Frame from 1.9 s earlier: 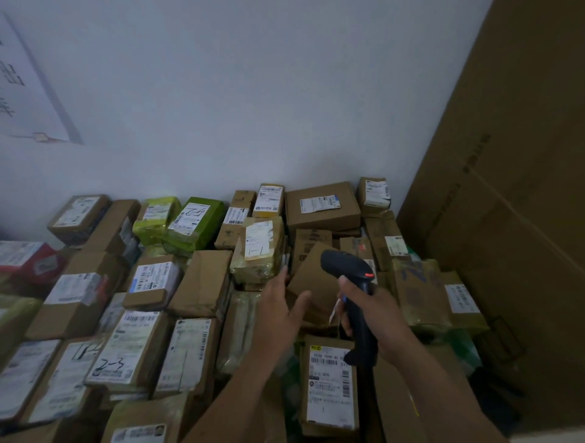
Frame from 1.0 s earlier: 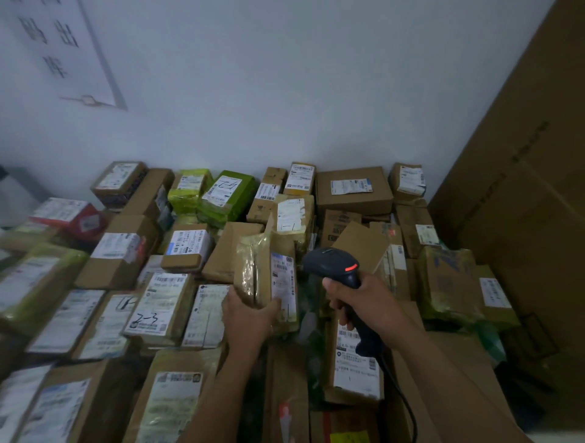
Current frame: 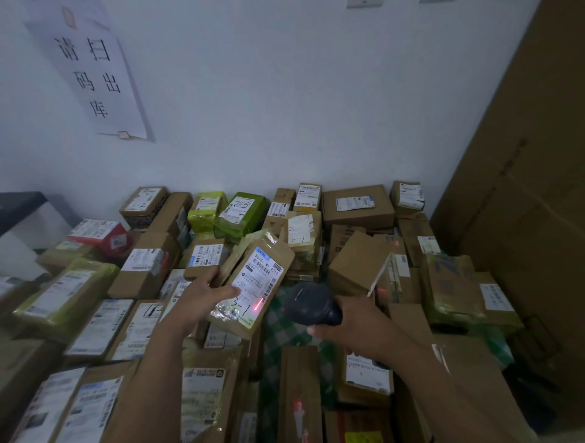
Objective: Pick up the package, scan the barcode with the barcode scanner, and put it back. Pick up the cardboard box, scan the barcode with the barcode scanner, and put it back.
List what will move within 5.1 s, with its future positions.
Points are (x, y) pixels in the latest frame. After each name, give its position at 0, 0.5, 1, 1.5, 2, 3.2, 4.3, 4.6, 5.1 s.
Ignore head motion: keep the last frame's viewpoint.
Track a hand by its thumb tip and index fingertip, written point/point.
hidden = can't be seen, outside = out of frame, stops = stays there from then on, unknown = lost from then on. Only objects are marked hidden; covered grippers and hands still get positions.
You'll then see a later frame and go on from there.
black handheld barcode scanner: (322, 312) (323, 312) (374, 278) (374, 293) (375, 298) (370, 250) (363, 238) (371, 228) (384, 241)
tape-wrapped package with blue-marked label: (253, 284) (253, 286) (300, 298) (296, 291) (297, 307) hidden hidden hidden hidden
plain brown cardboard box: (359, 263) (359, 263) (359, 263) (359, 263) (359, 263) (295, 294) (299, 302) stops
tape-wrapped package marked 1-1: (303, 235) (303, 235) (303, 235) (303, 235) (303, 235) (303, 235) (308, 225) (331, 203) (328, 209)
left hand: (239, 287)/(223, 266) (241, 289)/(226, 268) (306, 309)/(276, 289) (311, 310)/(274, 289) (315, 320)/(270, 304) (318, 317)/(267, 290) (325, 246)/(282, 233) (346, 247)/(298, 211) (318, 241)/(300, 214)
right hand: (307, 329)/(310, 312) (310, 329)/(311, 311) (354, 271)/(358, 285) (357, 286)/(362, 302) (357, 292)/(363, 307) (354, 240)/(357, 260) (350, 227)/(349, 239) (362, 215)/(356, 224) (375, 229)/(361, 234)

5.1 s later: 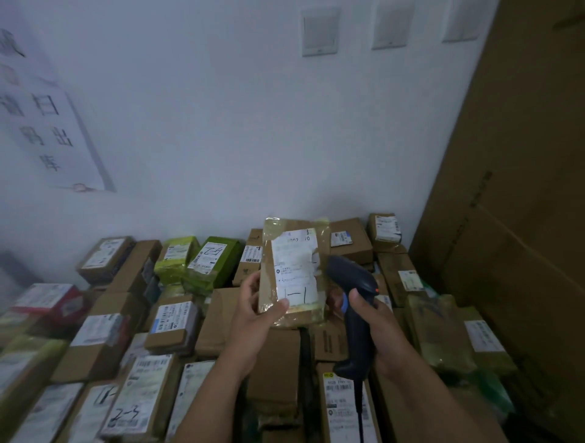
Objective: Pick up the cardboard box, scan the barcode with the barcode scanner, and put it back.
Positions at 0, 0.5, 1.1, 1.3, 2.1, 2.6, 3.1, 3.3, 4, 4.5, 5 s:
black handheld barcode scanner: (357, 306) (347, 321) (343, 332) (364, 312) (380, 278) (412, 273) (374, 278) (347, 284) (336, 289) (328, 301) (321, 308)
tape-wrapped package marked 1-1: (294, 271) (245, 292) (247, 296) (259, 287) (347, 282) (377, 258) (379, 273) stops
flat brown box with small pale label: hidden (290, 297) (290, 297) (290, 297) (290, 297) (290, 297) (290, 297) (289, 293) (285, 279) (267, 286) (259, 284)
left hand: (287, 304)/(266, 275) (257, 325)/(217, 301) (258, 330)/(217, 306) (270, 312)/(239, 306) (341, 286)/(330, 285) (375, 266)/(359, 258) (324, 275)/(319, 270) (295, 300)/(275, 288) (298, 301)/(257, 281) (249, 278)/(244, 272) (233, 279)/(230, 275)
right hand: (346, 295)/(333, 296) (324, 312)/(333, 339) (320, 322)/(329, 345) (341, 299)/(346, 320) (365, 262)/(363, 278) (398, 257)/(396, 277) (357, 266)/(358, 279) (332, 275)/(334, 287) (321, 280)/(325, 295) (311, 299)/(323, 314) (305, 312)/(316, 318)

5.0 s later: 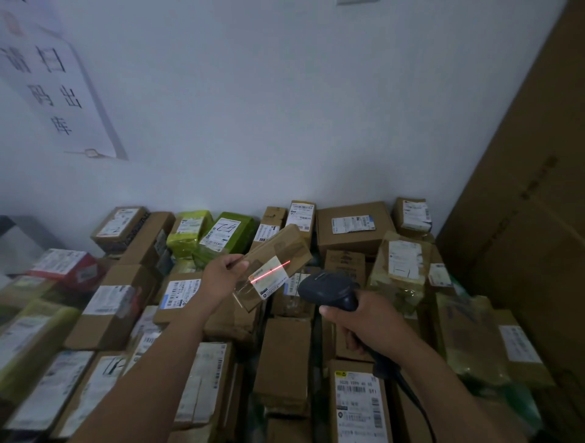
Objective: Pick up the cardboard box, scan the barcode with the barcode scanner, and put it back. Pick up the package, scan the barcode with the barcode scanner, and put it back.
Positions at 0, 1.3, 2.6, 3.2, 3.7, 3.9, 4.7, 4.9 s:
black handheld barcode scanner: (340, 305) (347, 265) (351, 276) (351, 279) (353, 282) (352, 282) (362, 282) (360, 283)
flat brown box with small pale label: (271, 269) (226, 286) stops
small taped brown box with blue-edged label: (293, 294) (293, 294) (309, 277) (294, 260) (295, 259) (294, 261) (309, 268) (308, 278)
left hand: (244, 261)/(242, 256) (274, 273)/(272, 263) (302, 299)/(284, 279) (272, 263)/(266, 246) (272, 257)/(261, 239) (270, 261)/(259, 243) (290, 285)/(274, 273) (288, 296)/(277, 288)
right hand: (321, 309)/(333, 315) (330, 255)/(335, 273) (339, 264)/(339, 280) (335, 280)/(342, 281) (341, 292)/(347, 286) (339, 293)/(345, 286) (349, 283)/(358, 296) (347, 283)/(355, 297)

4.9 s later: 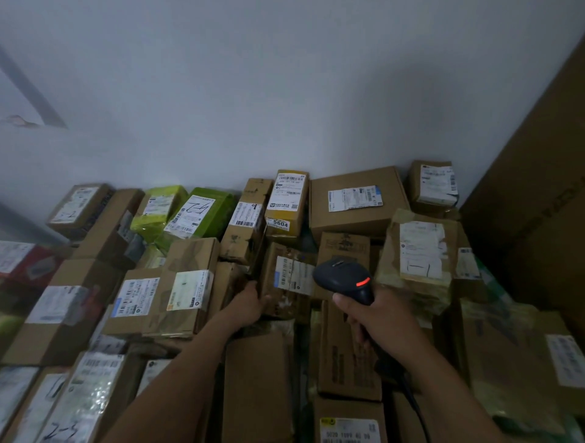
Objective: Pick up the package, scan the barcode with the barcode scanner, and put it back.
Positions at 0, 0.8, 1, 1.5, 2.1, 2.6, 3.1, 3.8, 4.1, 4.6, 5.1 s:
black handheld barcode scanner: (353, 295) (313, 299) (331, 292) (387, 291) (363, 300) (464, 288) (497, 315) (353, 252) (350, 242) (362, 251) (370, 193)
tape-wrapped package marked 1-1: (419, 255) (419, 255) (419, 255) (419, 255) (419, 255) (419, 255) (409, 250) (275, 267) (272, 273) stops
flat brown box with small pale label: (186, 287) (188, 286) (216, 271) (285, 263) (280, 283) (284, 288) (284, 288) hidden hidden hidden hidden
small taped brown box with blue-edged label: (288, 280) (271, 297) (271, 297) hidden hidden hidden hidden hidden hidden hidden hidden
yellow-edged box with white label: (287, 200) (287, 200) (287, 200) (287, 200) (287, 200) (287, 200) (287, 200) (287, 200) (287, 200) (289, 193) (259, 154)
left hand: (269, 295)/(258, 283) (212, 303)/(171, 279) (243, 283)/(204, 255) (309, 286)/(265, 253) (303, 310)/(267, 281) (389, 265)/(376, 239) (446, 296)/(378, 240) (302, 297)/(243, 260) (294, 239)/(255, 219) (304, 216)/(268, 213) (277, 198)/(234, 179)
right hand: (335, 295)/(346, 314) (288, 293)/(302, 319) (309, 284)/(318, 310) (362, 276)/(365, 298) (340, 289)/(345, 308) (443, 272)/(436, 301) (477, 288)/(466, 313) (328, 237)/(330, 261) (329, 229)/(330, 246) (344, 233)/(344, 251) (341, 169)/(344, 195)

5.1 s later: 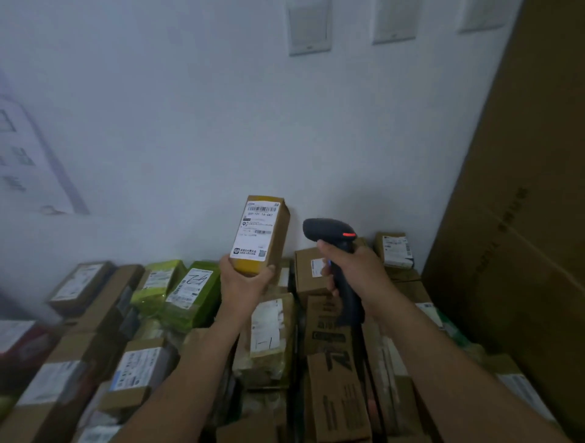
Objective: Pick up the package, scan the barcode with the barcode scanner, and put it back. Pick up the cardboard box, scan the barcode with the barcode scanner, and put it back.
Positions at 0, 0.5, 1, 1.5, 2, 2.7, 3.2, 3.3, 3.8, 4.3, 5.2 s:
black handheld barcode scanner: (339, 258) (289, 231) (228, 315) (197, 317) (330, 227) (358, 261) (333, 270) (332, 269) (332, 270) (334, 265) (302, 277)
yellow-edged box with white label: (260, 234) (218, 231) (113, 283) (109, 285) (234, 257) (342, 291) (341, 283) stops
yellow-taped box with black-and-white 211 label: (283, 277) (283, 277) (283, 277) (283, 277) (283, 277) (283, 277) (281, 274) (280, 275) (279, 271) (263, 249) (243, 257)
left hand: (273, 265)/(239, 252) (223, 277)/(190, 250) (158, 333)/(118, 300) (162, 332)/(116, 303) (245, 291)/(234, 284) (318, 297)/(314, 294) (286, 286)/(272, 285) (293, 292)/(269, 290) (286, 283)/(263, 279) (260, 268)/(253, 258) (231, 255)/(219, 243)
right hand: (318, 243)/(322, 260) (257, 225)/(266, 236) (184, 288)/(208, 319) (148, 287)/(178, 327) (303, 206)/(310, 228) (344, 249)/(345, 264) (321, 258)/(322, 271) (321, 258)/(321, 271) (320, 258)/(321, 272) (321, 257)/(324, 269) (293, 285)/(299, 286)

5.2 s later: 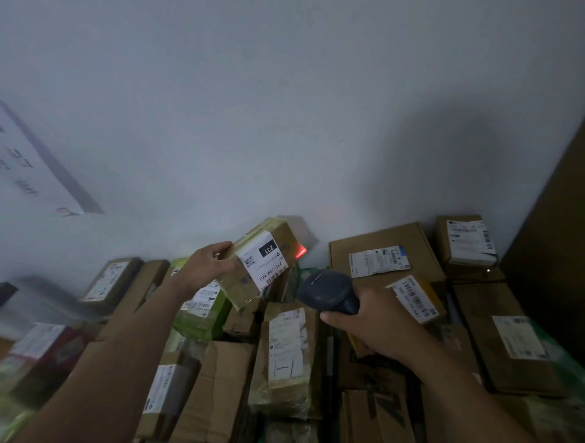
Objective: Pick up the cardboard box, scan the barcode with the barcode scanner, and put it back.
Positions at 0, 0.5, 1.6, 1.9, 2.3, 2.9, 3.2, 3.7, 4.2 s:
black handheld barcode scanner: (333, 297) (366, 284) (409, 286) (439, 297) (416, 290) (352, 300) (288, 326) (241, 361) outside
yellow-edged box with white label: (402, 308) (402, 308) (402, 308) (391, 312) (326, 250) (307, 267) stops
yellow-taped box with black-and-white 211 label: (260, 262) (278, 246) (316, 267) (315, 279) hidden hidden hidden hidden hidden
long narrow cardboard box with barcode label: (241, 320) (241, 320) (241, 320) (241, 320) (241, 320) (241, 320) (227, 302) (205, 300) (76, 369)
left hand: (241, 263)/(233, 243) (270, 254)/(247, 237) (337, 278)/(329, 261) (385, 348)/(363, 288) (332, 276)/(297, 260) (282, 286)/(275, 284) (244, 318)/(231, 313) (242, 319)/(226, 310) (157, 390)/(143, 350)
right hand: (320, 311)/(329, 308) (351, 290)/(367, 307) (389, 282)/(398, 303) (414, 285)/(418, 302) (390, 279)/(397, 299) (330, 296)/(341, 317) (266, 323)/(279, 349) (220, 360)/(236, 375) outside

